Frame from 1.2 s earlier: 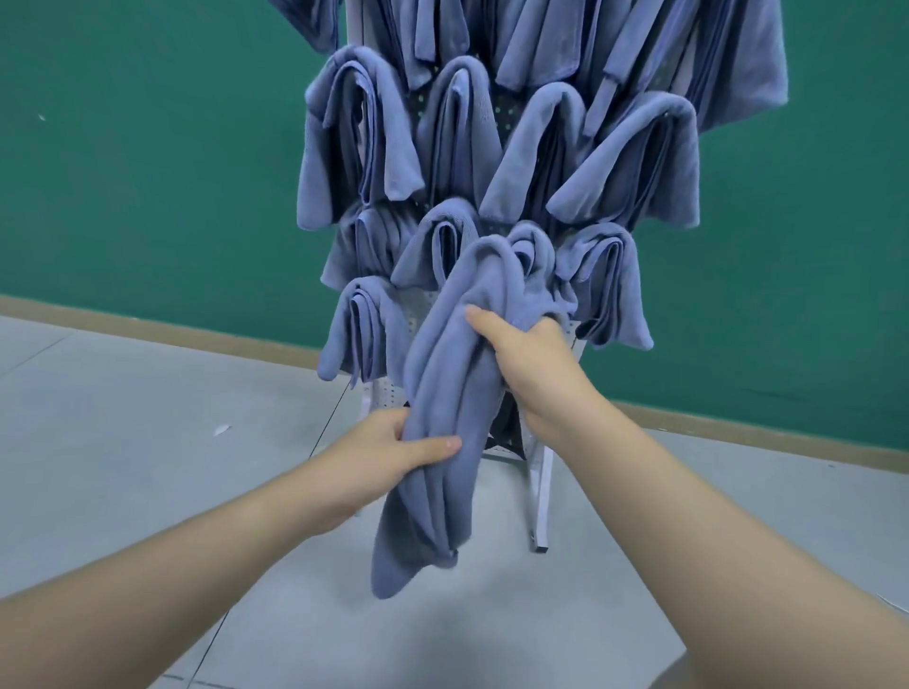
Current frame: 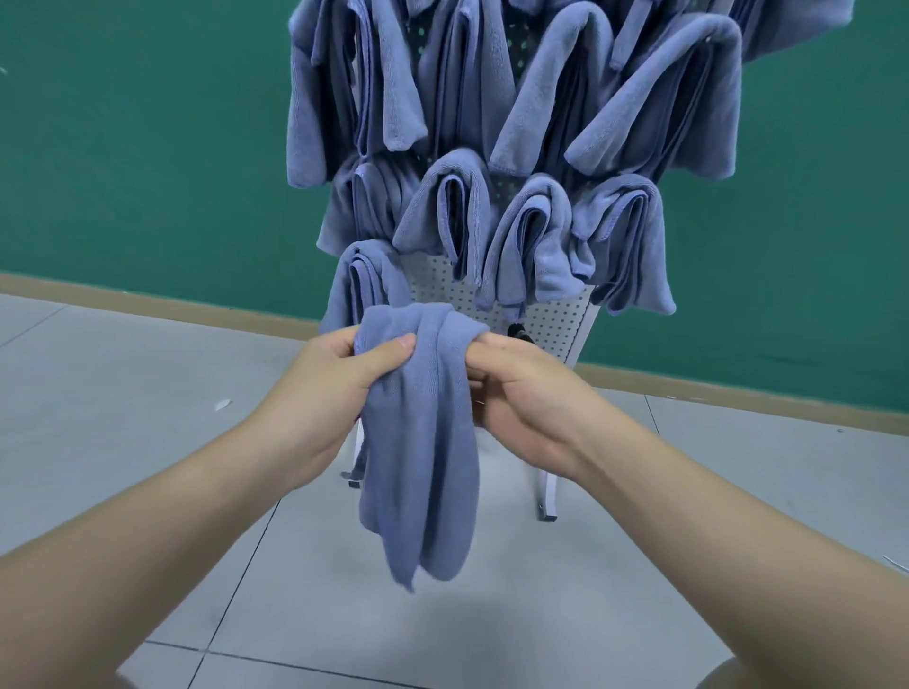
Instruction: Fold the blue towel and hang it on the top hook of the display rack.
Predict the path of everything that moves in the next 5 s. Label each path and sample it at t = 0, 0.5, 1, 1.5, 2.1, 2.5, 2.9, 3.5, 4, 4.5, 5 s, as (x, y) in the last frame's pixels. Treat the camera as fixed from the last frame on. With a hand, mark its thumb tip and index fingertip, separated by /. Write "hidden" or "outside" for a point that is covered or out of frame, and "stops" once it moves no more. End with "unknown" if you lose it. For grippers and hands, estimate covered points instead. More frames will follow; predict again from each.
blue towel: (420, 426) (423, 397) (435, 392) (453, 392) (452, 389) (443, 320) (445, 398) (449, 428) (464, 398) (468, 429) (479, 418)
left hand: (407, 342)/(423, 345) (338, 310)/(348, 332) (339, 299)/(359, 301) (339, 298)/(363, 301) (351, 302)/(359, 304) (268, 225)/(267, 239) (329, 307)/(327, 291) (450, 325)/(445, 318) (452, 348)/(489, 321) (454, 370)/(442, 366) (433, 345)/(392, 362)
right hand: (443, 358)/(417, 353) (543, 308)/(524, 335) (553, 308)/(547, 331) (569, 295)/(556, 305) (573, 293)/(561, 298) (622, 236)/(602, 243) (567, 326)/(561, 325) (458, 347)/(454, 355) (466, 303)/(458, 320) (491, 298)/(486, 320) (540, 318)/(519, 329)

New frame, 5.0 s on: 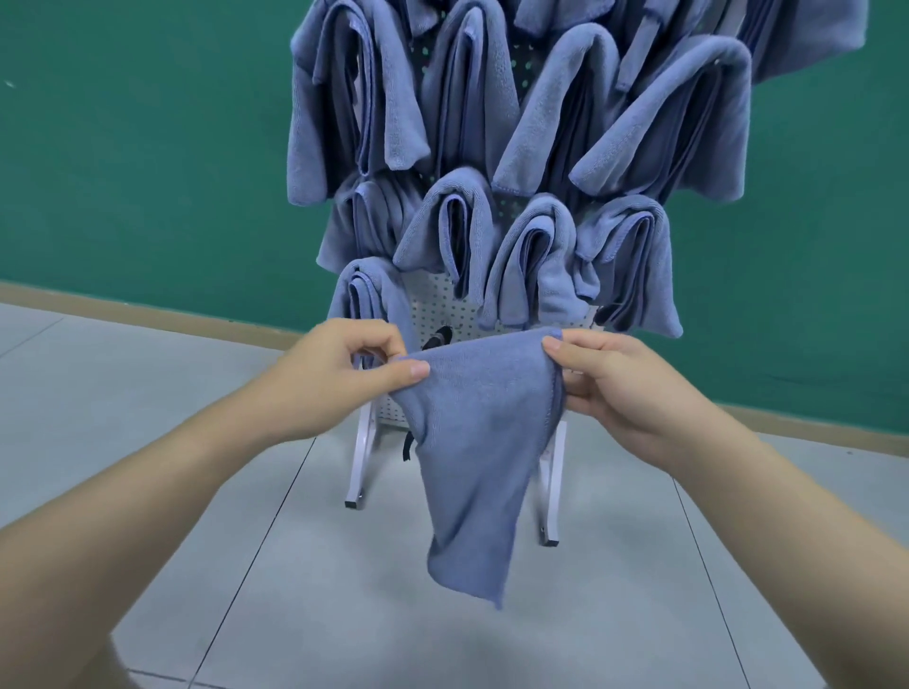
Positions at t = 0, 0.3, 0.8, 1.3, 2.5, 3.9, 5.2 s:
blue towel: (479, 448) (457, 396) (418, 413) (459, 404) (514, 389) (554, 413) (632, 272)
left hand: (431, 371)/(389, 387) (397, 283)/(383, 301) (432, 332)/(432, 324) (453, 337)/(457, 345) (527, 430)/(533, 421) (579, 409)/(583, 398) (600, 291)/(606, 264)
right hand: (543, 343)/(521, 353) (546, 316)/(523, 334) (475, 369)/(463, 377) (470, 337)/(504, 383) (599, 242)/(574, 244) (690, 364)/(688, 329) (656, 293)/(637, 276)

